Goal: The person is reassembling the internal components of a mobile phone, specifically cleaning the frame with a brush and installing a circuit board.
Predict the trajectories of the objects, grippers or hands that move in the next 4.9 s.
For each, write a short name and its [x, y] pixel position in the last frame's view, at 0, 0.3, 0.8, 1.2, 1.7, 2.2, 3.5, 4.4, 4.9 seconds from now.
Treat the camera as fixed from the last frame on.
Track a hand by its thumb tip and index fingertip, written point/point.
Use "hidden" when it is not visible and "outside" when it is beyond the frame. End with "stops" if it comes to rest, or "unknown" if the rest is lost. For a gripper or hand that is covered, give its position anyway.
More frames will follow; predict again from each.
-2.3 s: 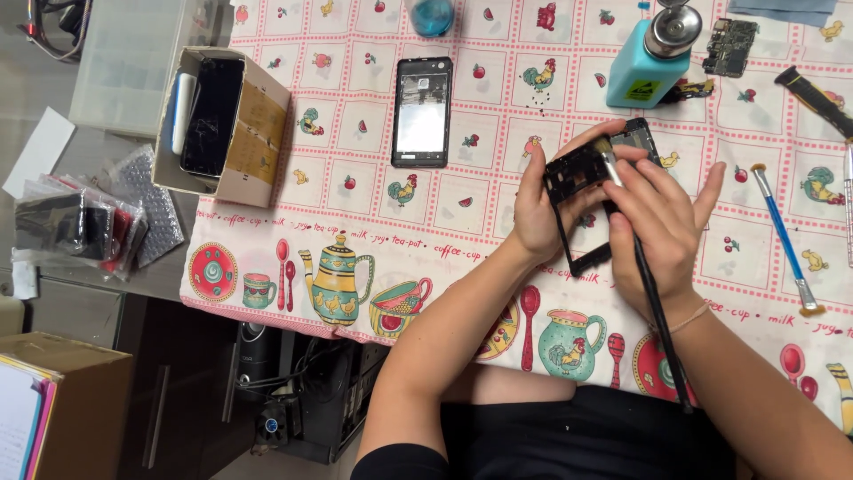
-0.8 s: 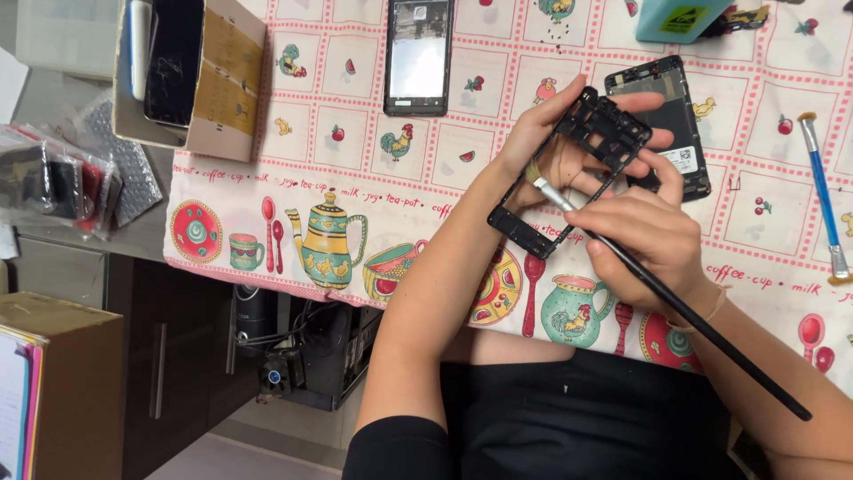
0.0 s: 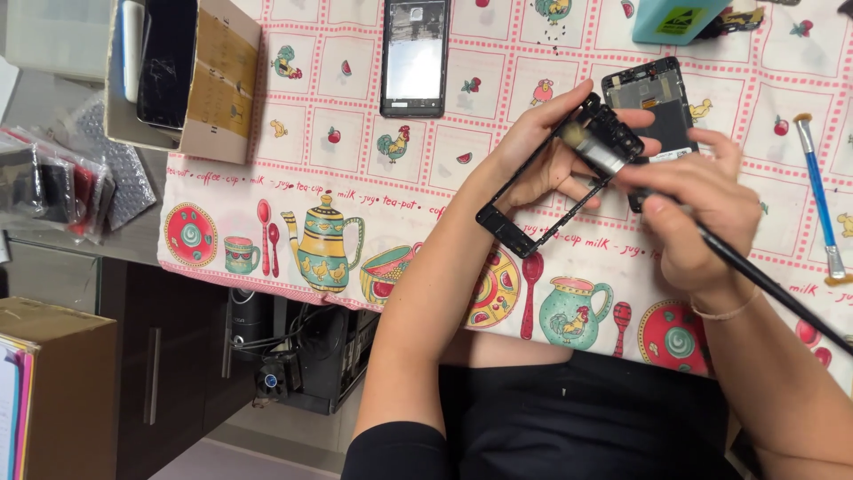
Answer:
black phone midframe: [560, 176] [564, 177] [560, 169] [566, 167] [600, 151] [585, 152] [587, 148] [551, 124] [551, 123]
long black-handled brush: [713, 243] [730, 226] [741, 228] [770, 222] [707, 240] [675, 234] [636, 247] [714, 274] [739, 280]
left hand: [591, 84]/[650, 123] [590, 85]/[651, 116] [580, 77]/[634, 103] [563, 72]/[641, 91] [551, 102]/[628, 64] [544, 87]/[617, 71] [544, 75]/[630, 63] [476, 66]/[573, 45] [483, 72]/[561, 36]
right hand: [649, 195]/[625, 179] [676, 176]/[653, 164] [693, 178]/[656, 172] [745, 180]/[720, 150] [663, 179]/[667, 164] [633, 179]/[630, 166] [583, 202]/[590, 146] [645, 183]/[618, 177] [682, 193]/[639, 176]

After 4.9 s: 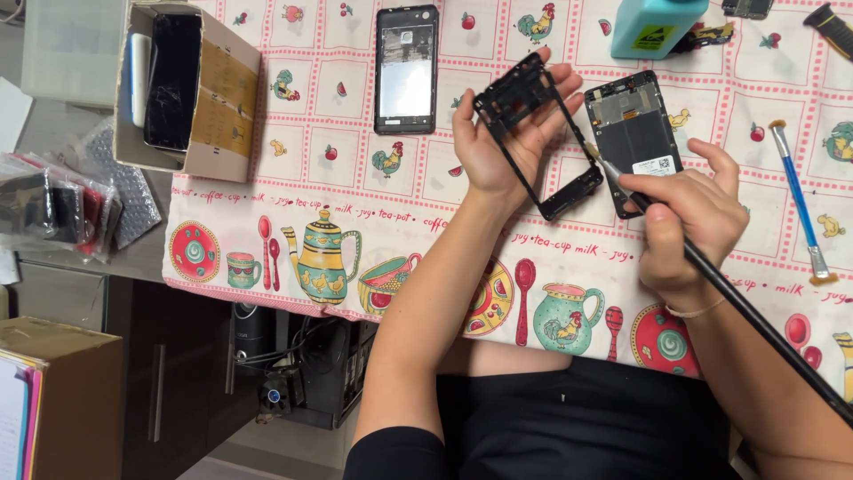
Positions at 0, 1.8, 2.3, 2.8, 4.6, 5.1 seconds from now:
black phone midframe: [538, 137] [523, 113] [504, 125] [510, 132] [540, 182] [540, 182]
long black-handled brush: [720, 283] hidden hidden [837, 299] hidden hidden
left hand: [472, 91]/[544, 56] [491, 117]/[555, 54] [432, 110]/[510, 37] [431, 88]/[483, 51] [466, 74]/[466, 59] [473, 102]/[455, 41]

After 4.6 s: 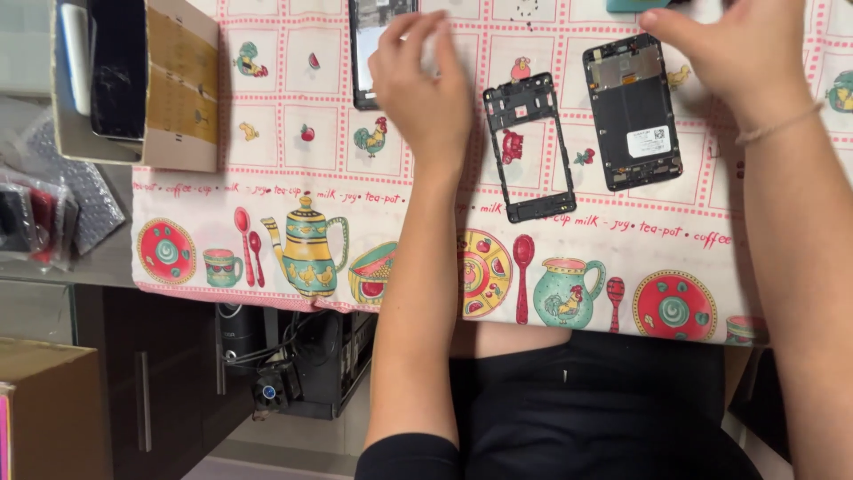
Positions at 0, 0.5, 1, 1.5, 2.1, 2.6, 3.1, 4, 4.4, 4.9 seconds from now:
small circuit board with flex cable: hidden hidden outside [682, 11] [651, 89] [681, 83] [673, 84] [653, 91] [653, 91] [664, 81]
left hand: [446, 34]/[445, 18] [455, 66]/outside [455, 67]/[444, 6] [556, 75]/[551, 31] [608, 102]/[615, 82] [618, 108]/[624, 97] [616, 110]/[626, 91] [610, 103]/[626, 84] [609, 103]/[619, 86] [615, 100]/[619, 101]

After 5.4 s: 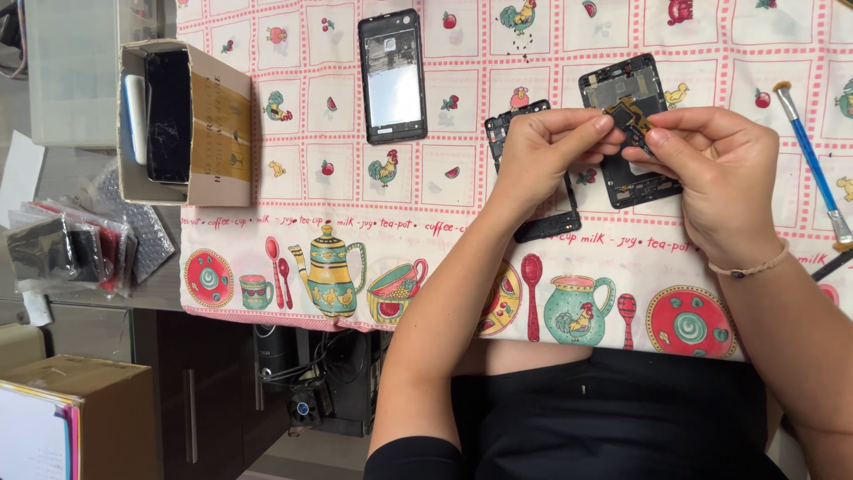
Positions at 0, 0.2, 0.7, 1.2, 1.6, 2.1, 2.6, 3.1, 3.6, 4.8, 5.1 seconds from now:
small circuit board with flex cable: [629, 120] [630, 118] [624, 122] [629, 121] [617, 142] [597, 165] [624, 150] [558, 123] [534, 112] [550, 125] [550, 123]
left hand: [606, 123]/[613, 118] [604, 124]/[612, 118] [602, 123]/[607, 119] [606, 128]/[613, 109] [611, 126]/[618, 121] [595, 105]/[638, 105] [587, 107]/[656, 109] [473, 115]/[553, 79] [471, 105]/[536, 65] [497, 85]/[580, 78] [498, 86]/[582, 79]
right hand: [647, 133]/[651, 122] [647, 132]/[650, 122] [639, 134]/[646, 124] [648, 129]/[652, 122] [632, 143]/[636, 134] [619, 155]/[616, 146] [638, 137]/[643, 112] outside/[826, 149] outside [645, 153]/[625, 137] [638, 156]/[619, 140]

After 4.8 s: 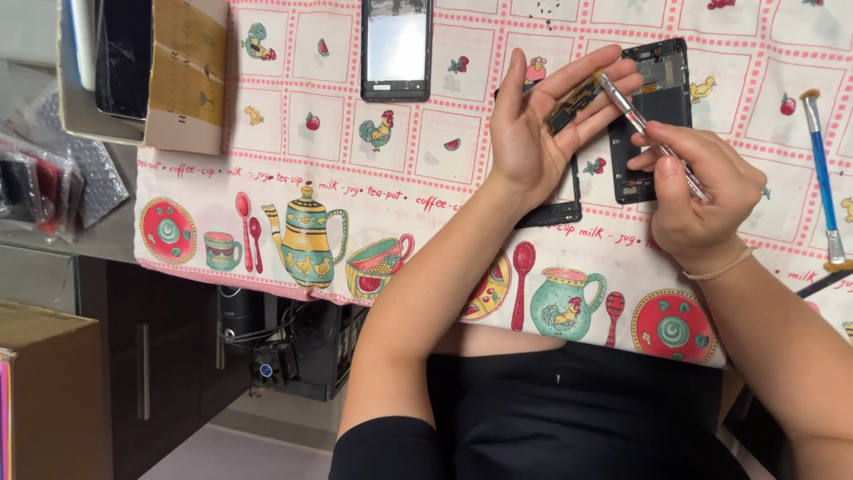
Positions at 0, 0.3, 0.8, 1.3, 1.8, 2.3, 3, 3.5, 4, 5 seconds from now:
small brush with clear pinkish handle: [650, 136] [647, 138] [640, 140] [631, 152] [622, 161] [621, 161] [618, 165] [636, 147] [654, 135] [613, 167]
right hand: [673, 149]/[652, 129] [666, 152]/[646, 131] [660, 154]/[640, 134] [654, 161]/[630, 145] [645, 167]/[622, 153] [643, 167]/[620, 153] [638, 171]/[616, 157] [661, 156]/[636, 140] [674, 145]/[657, 125] [635, 176]/[617, 168]

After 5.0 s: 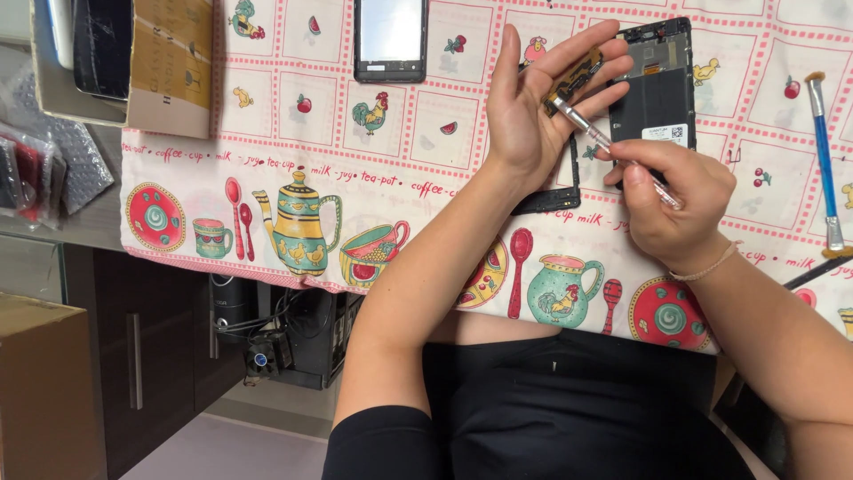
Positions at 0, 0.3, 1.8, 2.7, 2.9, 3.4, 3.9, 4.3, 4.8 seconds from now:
small brush with clear pinkish handle: [614, 151] [610, 157] [666, 114] [640, 137] [632, 141] [617, 158] [614, 164] stops
right hand: [637, 159]/[618, 152] [631, 165]/[611, 160] [694, 121]/[677, 109] [665, 142]/[643, 133] [660, 148]/[635, 140] [644, 164]/[622, 156] [635, 172]/[613, 163] [647, 167]/[624, 159] [645, 169]/[620, 161]

